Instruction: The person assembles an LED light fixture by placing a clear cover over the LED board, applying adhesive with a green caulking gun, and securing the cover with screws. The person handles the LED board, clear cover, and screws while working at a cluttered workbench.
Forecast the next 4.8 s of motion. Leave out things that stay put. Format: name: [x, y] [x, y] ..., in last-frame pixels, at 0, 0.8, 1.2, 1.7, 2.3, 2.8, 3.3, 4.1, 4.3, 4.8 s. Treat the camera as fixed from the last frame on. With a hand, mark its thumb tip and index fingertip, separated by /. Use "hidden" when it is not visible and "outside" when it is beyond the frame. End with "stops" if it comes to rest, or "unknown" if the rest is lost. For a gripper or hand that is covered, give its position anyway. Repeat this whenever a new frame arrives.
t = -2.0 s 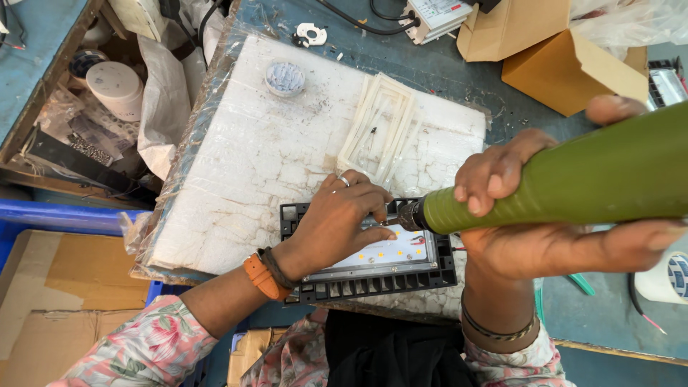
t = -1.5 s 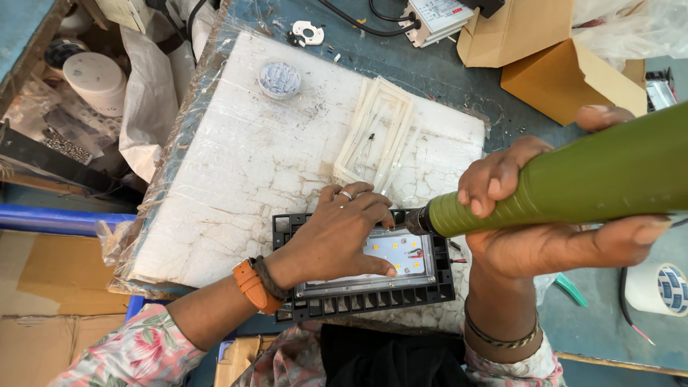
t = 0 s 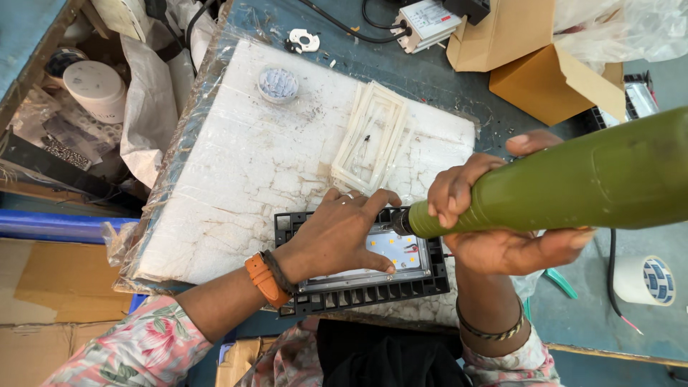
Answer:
green electric screwdriver: [554, 187] [540, 191] [533, 188] [532, 192] [534, 194] [530, 191] [554, 201] [569, 215] [561, 223] [541, 234]
left hand: [389, 276]/[390, 202] [367, 264]/[392, 231] [368, 265]/[395, 232] [366, 265]/[390, 235] [366, 267]/[391, 241] [366, 267]/[389, 240] [384, 234]/[384, 228] [386, 234]/[390, 225] [380, 294]/[375, 221] [375, 301]/[366, 247]
right hand: [607, 241]/[518, 156] [623, 242]/[524, 156] [625, 242]/[533, 145] [624, 247]/[529, 146] [613, 248]/[520, 150] [606, 240]/[512, 145] outside/[556, 187] outside/[562, 213] outside/[559, 226] [674, 300]/[547, 235]

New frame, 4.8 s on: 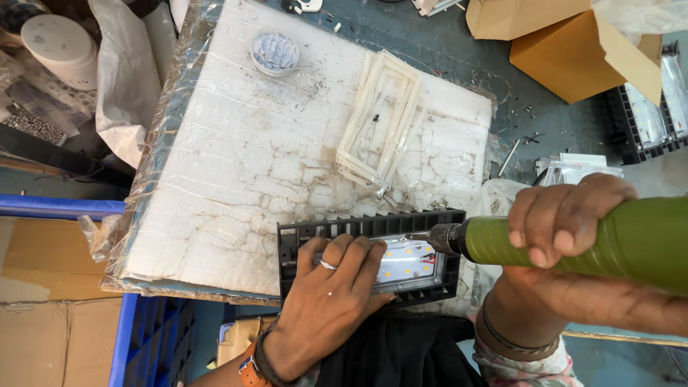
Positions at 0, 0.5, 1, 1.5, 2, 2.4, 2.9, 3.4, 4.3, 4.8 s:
green electric screwdriver: [581, 239] [576, 244] [566, 255] [569, 244] [592, 216] [608, 228] [650, 237] outside [544, 230] [536, 236]
black LED light fixture with clear cover: [371, 263] [368, 265] [365, 262] [362, 262] [370, 270] [368, 252] [386, 276] [358, 253] [344, 256] [351, 256]
left hand: [387, 299]/[378, 243] [386, 299]/[375, 241] [385, 298]/[370, 240] [382, 295]/[368, 238] [376, 306]/[379, 243] [347, 293]/[382, 241] [357, 320]/[376, 238] [378, 275]/[376, 245] [363, 261]/[360, 235] [365, 262]/[364, 240]
right hand: outside/[592, 243] outside/[591, 248] [678, 331]/[563, 262] outside/[560, 243] outside/[610, 202] outside/[615, 213] outside/[624, 185] outside/[592, 189] [555, 306]/[530, 196] [581, 301]/[486, 208]

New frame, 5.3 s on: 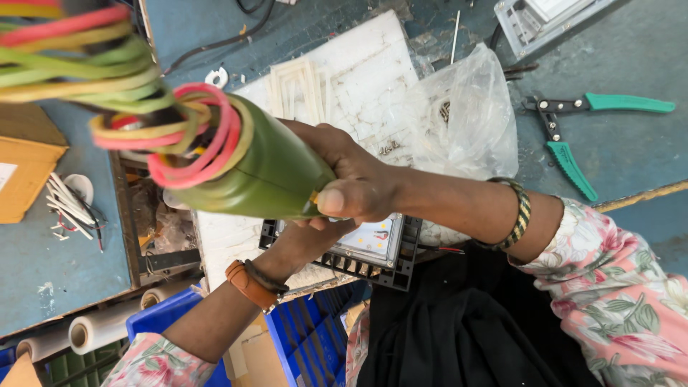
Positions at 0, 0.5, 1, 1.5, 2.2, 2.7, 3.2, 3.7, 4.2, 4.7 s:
green electric screwdriver: [258, 161] [251, 170] [238, 178] [220, 132] [393, 131] [373, 182] [391, 129] [433, 154] [438, 159] [435, 148]
black LED light fixture with clear cover: [342, 229] [344, 229] [345, 229] [345, 226] [335, 225] [329, 220] [336, 217] [333, 205] stops
left hand: [357, 226]/[354, 212] [358, 219]/[356, 209] [360, 218]/[360, 210] [363, 226]/[347, 187] [356, 259]/[347, 201] [354, 252]/[347, 199] [359, 247]/[351, 193] [367, 223]/[344, 180] stops
right hand: [322, 205]/[240, 146] [314, 210]/[242, 161] [308, 212]/[243, 166] [301, 193]/[236, 119] [419, 223]/[335, 119] [374, 281]/[332, 133] [407, 266]/[346, 92] [513, 250]/[409, 111] [489, 241]/[407, 113] [476, 241]/[396, 116]

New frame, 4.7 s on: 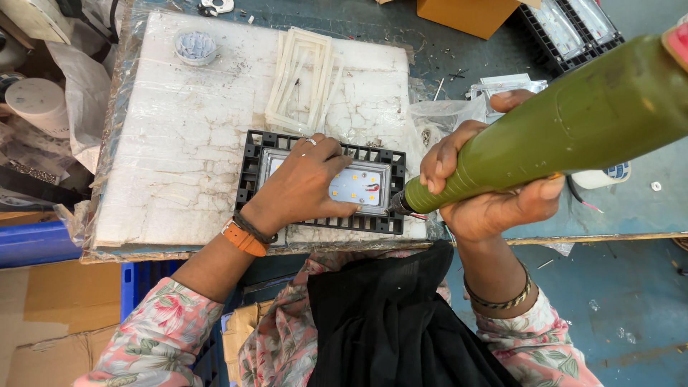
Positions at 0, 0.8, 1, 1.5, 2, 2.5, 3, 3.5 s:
green electric screwdriver: [543, 137] [551, 48] [545, 44] [549, 55] [566, 50] [512, 34] [486, 35] [481, 42]
left hand: [352, 208]/[347, 163] [354, 209]/[348, 158] [353, 190]/[346, 161] [346, 162]/[341, 163] [342, 167]/[336, 165] [338, 164]/[325, 168] [336, 167]/[321, 172] [352, 164]/[332, 170]
right hand: [569, 190]/[494, 116] [631, 85]/[525, 15] [617, 81]/[516, 13] [623, 84]/[526, 17] [601, 84]/[507, 19] [549, 69]/outside [511, 75]/[432, 18] [502, 84]/[427, 33]

